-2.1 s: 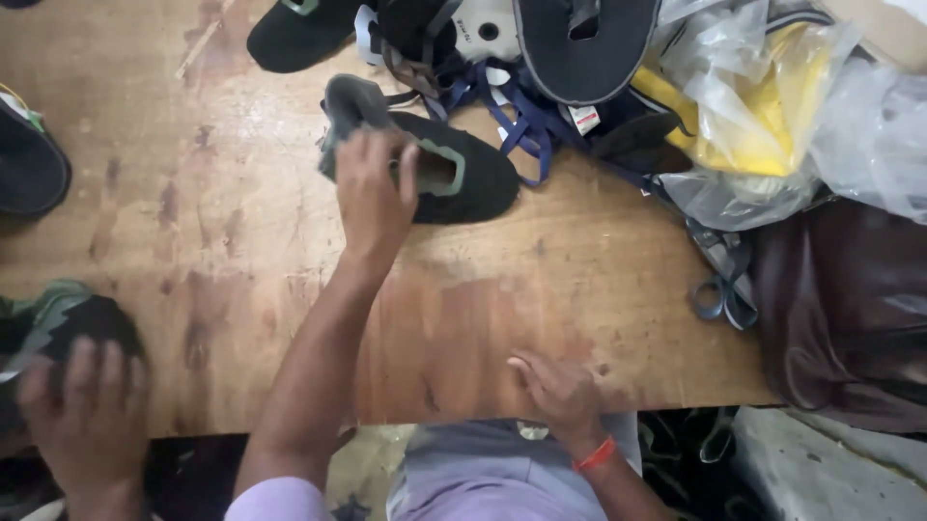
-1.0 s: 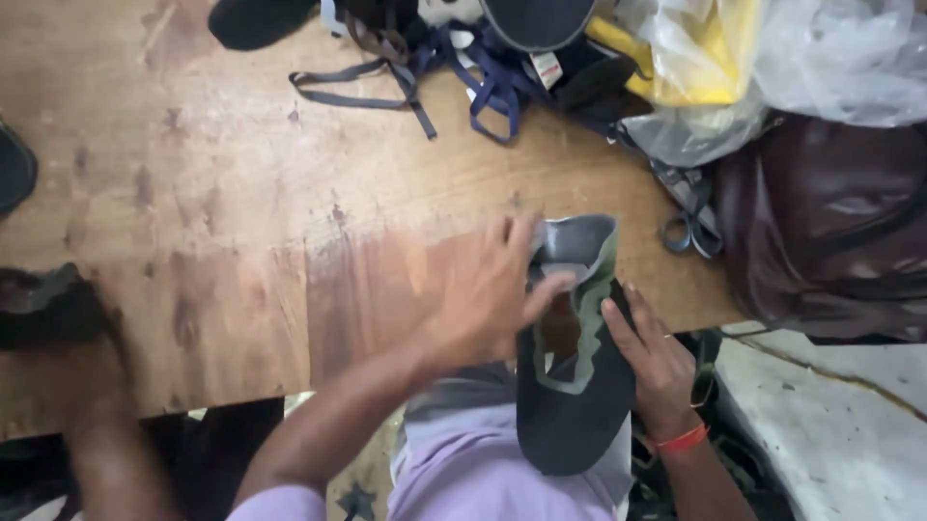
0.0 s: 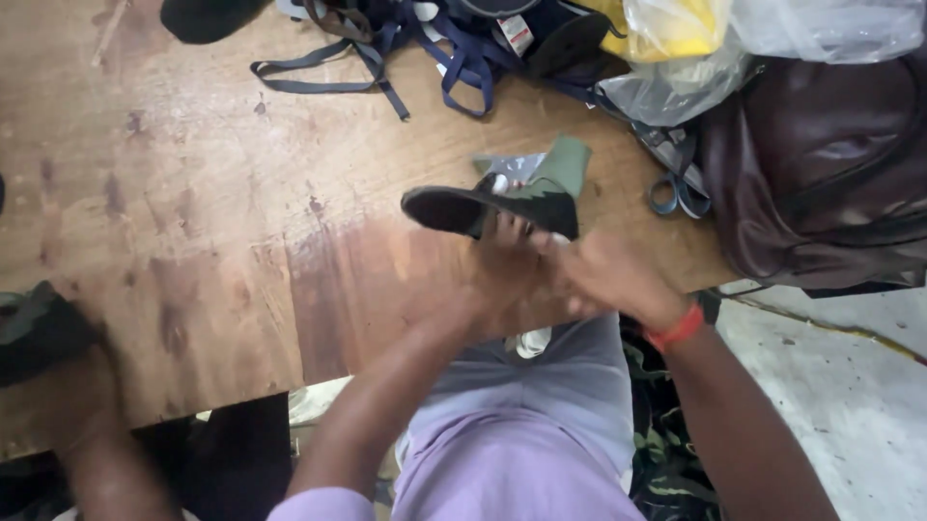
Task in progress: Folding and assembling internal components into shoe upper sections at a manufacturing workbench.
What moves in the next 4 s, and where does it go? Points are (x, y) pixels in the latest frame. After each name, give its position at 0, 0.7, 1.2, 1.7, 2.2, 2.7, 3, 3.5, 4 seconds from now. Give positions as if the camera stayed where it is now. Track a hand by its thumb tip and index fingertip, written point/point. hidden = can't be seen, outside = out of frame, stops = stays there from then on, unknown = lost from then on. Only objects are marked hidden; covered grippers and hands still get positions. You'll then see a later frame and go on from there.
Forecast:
black and green shoe upper: (510, 200) (553, 198) (554, 199) (552, 161) (556, 173) (559, 209) (561, 217) (577, 221) (560, 188)
left hand: (555, 257)/(560, 222) (521, 272)/(529, 251) (548, 274)/(549, 245) (560, 255)/(548, 221) (559, 256)/(549, 229) (580, 245)/(579, 207) (564, 269)/(560, 231) (542, 235)/(547, 222) (529, 214)/(533, 214)
right hand: (553, 250)/(575, 257) (561, 230)/(574, 210) (567, 226)/(574, 213) (536, 200)/(532, 187) (541, 230)/(546, 216) (561, 209)/(566, 185) (556, 230)/(558, 197) (561, 274)/(566, 239) (563, 255)/(559, 227)

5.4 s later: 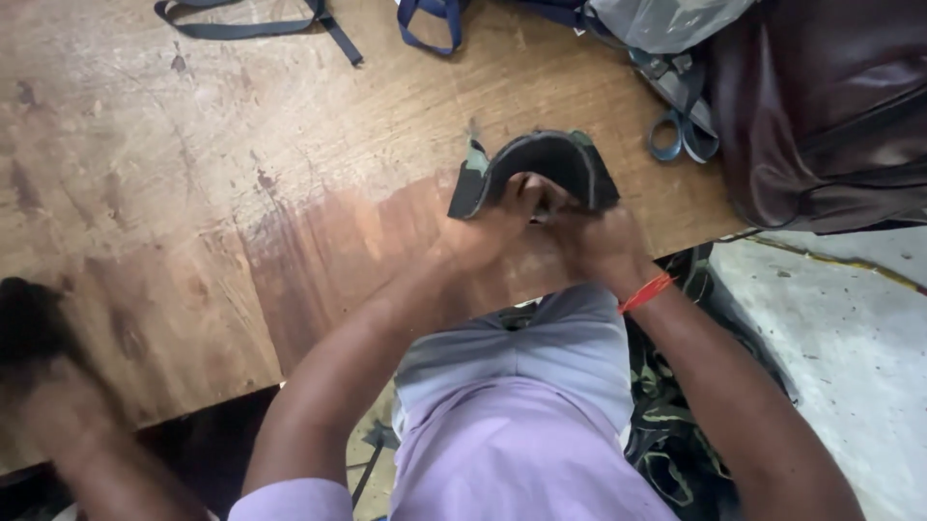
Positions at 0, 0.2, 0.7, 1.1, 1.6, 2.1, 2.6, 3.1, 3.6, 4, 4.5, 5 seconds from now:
black and green shoe upper: (533, 165) (539, 173) (545, 195) (562, 155) (581, 146) (484, 154) (483, 159) (504, 185) (510, 154) (520, 170) stops
left hand: (520, 212)/(536, 179) (537, 243)/(554, 211) (531, 252)/(541, 217) (517, 263)/(503, 265) (535, 217)/(534, 213) (482, 177)/(488, 164) (522, 189)/(511, 168) (522, 247)/(527, 193) (529, 183)/(526, 159) (521, 183)/(527, 155) (525, 184)/(536, 154) (529, 184)/(529, 173)
right hand: (555, 224)/(544, 207) (559, 230)/(547, 199) (571, 244)/(565, 220) (568, 213)/(567, 180) (540, 178)/(517, 162) (531, 217)/(532, 168) (537, 183)/(536, 173) (539, 210)/(527, 182) (570, 190)/(563, 178) (558, 202)/(555, 185) (568, 219)/(558, 203) (566, 224)/(563, 216)

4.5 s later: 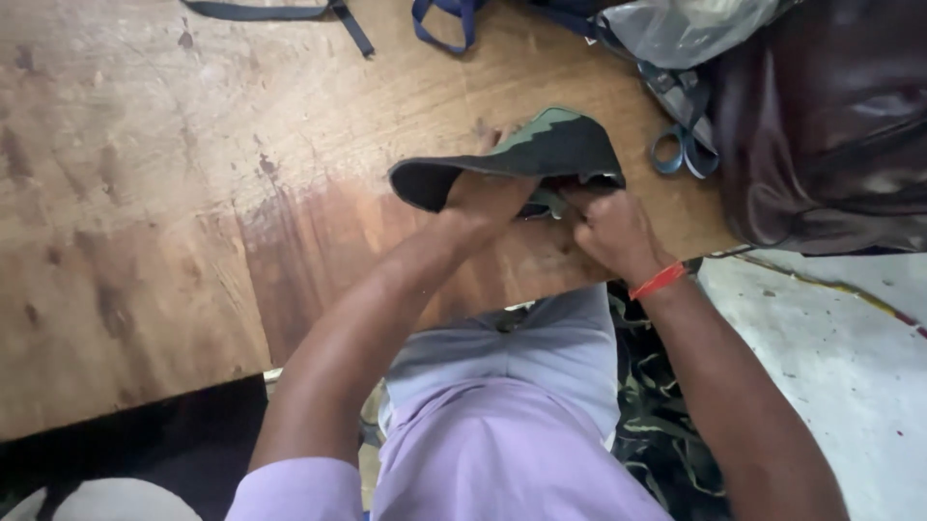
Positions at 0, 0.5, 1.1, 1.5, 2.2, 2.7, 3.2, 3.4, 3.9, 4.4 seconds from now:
black and green shoe upper: (519, 159) (523, 162) (529, 170) (535, 174) (533, 174) (566, 135) (604, 157) (604, 151) (598, 161) (591, 158)
left hand: (528, 182)/(539, 153) (532, 183)/(531, 171) (511, 201)/(516, 180) (526, 233)/(528, 218) (564, 270)/(567, 234) (581, 191)/(557, 135) (552, 162)/(558, 140) (555, 177)/(549, 146) (533, 181)/(533, 158) (527, 195)/(537, 180)
right hand: (569, 219)/(559, 203) (566, 224)/(564, 216) (520, 263)/(540, 195) (554, 212)/(556, 195) (567, 212)/(556, 188) (582, 201)/(589, 203) (583, 178)/(586, 138) (579, 168)/(576, 141) (579, 171)/(582, 146) (570, 161)/(576, 137)

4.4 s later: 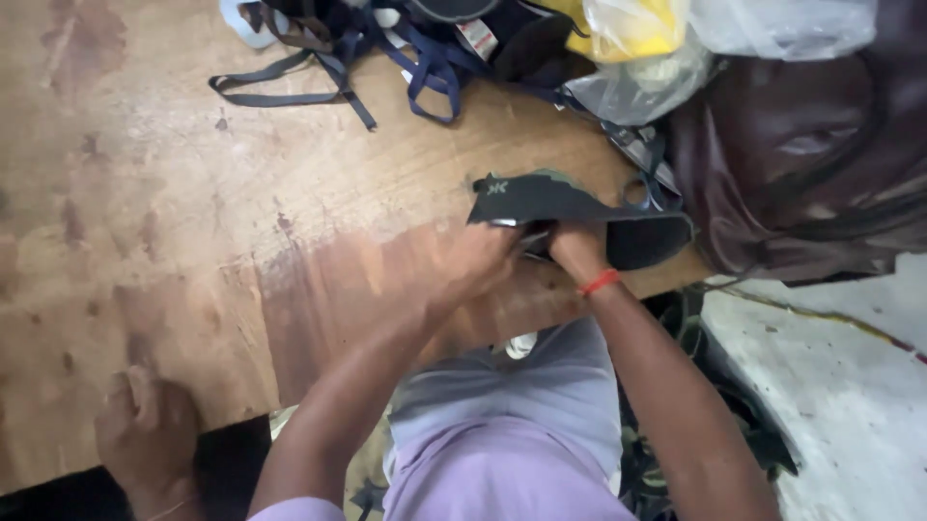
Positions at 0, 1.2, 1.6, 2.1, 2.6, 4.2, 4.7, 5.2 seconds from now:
black and green shoe upper: (571, 211) (562, 228) (574, 226) (570, 233) (584, 213) hidden hidden hidden
black and green shoe upper: hidden hidden hidden (272, 202) (272, 202) (272, 202) (343, 216) (574, 332)
left hand: (512, 246)/(521, 234) (556, 299)/(548, 246) (543, 335)/(551, 276) (556, 332)/(536, 300) (560, 315)/(539, 296) (481, 287)/(493, 263) (382, 237)/(353, 220) (508, 246)/(497, 227)
right hand: (555, 215)/(558, 194) (568, 303)/(547, 289) (566, 261)/(563, 241) (538, 278)/(532, 264) (533, 260)/(537, 259) unknown

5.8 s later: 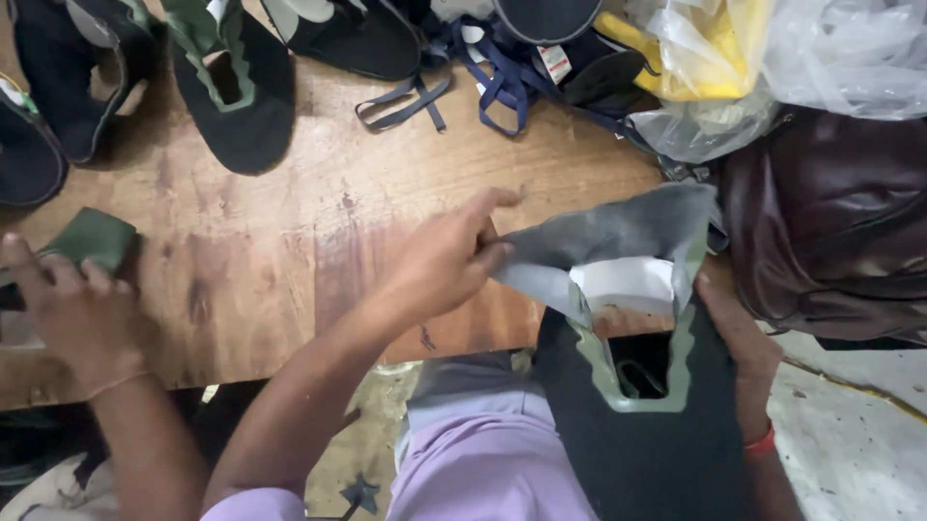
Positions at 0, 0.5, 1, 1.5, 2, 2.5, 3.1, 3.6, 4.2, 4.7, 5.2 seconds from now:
black and green shoe upper: (637, 355) (600, 367) (549, 207) (568, 193) (585, 206) (584, 197) (594, 188) (597, 197) (579, 216) (588, 216) (556, 210)
left hand: (511, 246)/(513, 193) (607, 219)/(642, 191) (546, 265)/(553, 252) (540, 237)/(542, 231) (545, 260)/(553, 242) (570, 271)/(567, 227) (583, 266)/(569, 225) (578, 259)/(576, 234) (585, 279)/(589, 255) (585, 250)/(590, 216) (532, 238)/(540, 223)
right hand: (695, 320)/(699, 280) (638, 289)/(624, 248) (588, 240)/(605, 264) (560, 240)/(569, 213) (579, 247)/(594, 229) (576, 243)/(578, 237) (573, 213)/(583, 202) (583, 241)/(582, 238) (573, 239)/(569, 213) (570, 266)/(574, 256) (566, 282)/(565, 258)

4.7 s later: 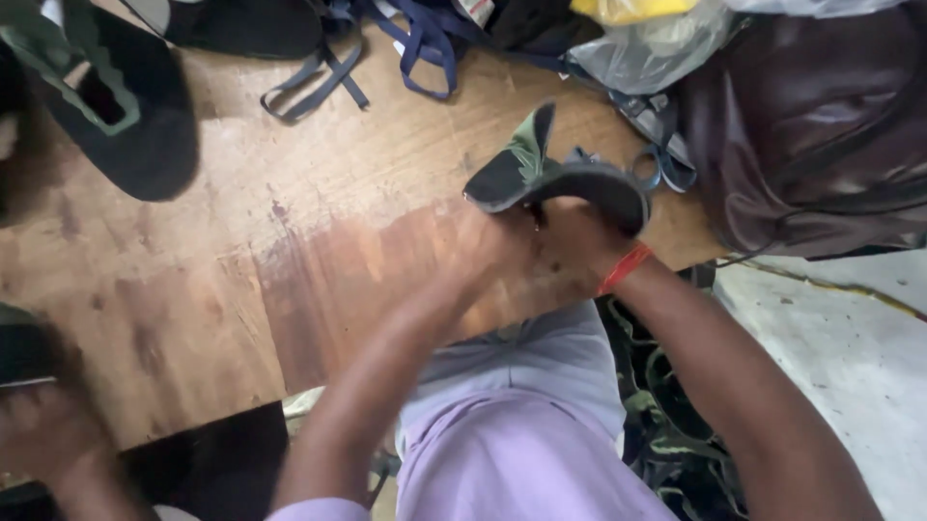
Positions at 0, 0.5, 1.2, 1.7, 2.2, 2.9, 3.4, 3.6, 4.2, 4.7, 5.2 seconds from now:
black and green shoe upper: (550, 179) (517, 177) (525, 190) (527, 175) (512, 212) (548, 178) (536, 221) (538, 230) (549, 205) (561, 182) (489, 183)
left hand: (553, 218)/(553, 180) (497, 210)/(503, 192) (510, 226)/(511, 171) (527, 197)/(522, 191) (486, 269)/(505, 241) (551, 246)/(548, 187) (508, 258)/(528, 226) (524, 257)/(560, 221) (526, 295)/(528, 291) (538, 246)/(550, 225) (495, 212)/(513, 191)
right hand: (542, 231)/(545, 219) (541, 250)/(535, 225) (541, 237)/(533, 209) (532, 230)/(535, 198) (522, 234)/(510, 214) (558, 233)/(564, 207) (571, 250)/(545, 213) (567, 269)/(553, 228) (557, 249)/(549, 224) (553, 218)/(550, 203) (529, 217)/(532, 188)

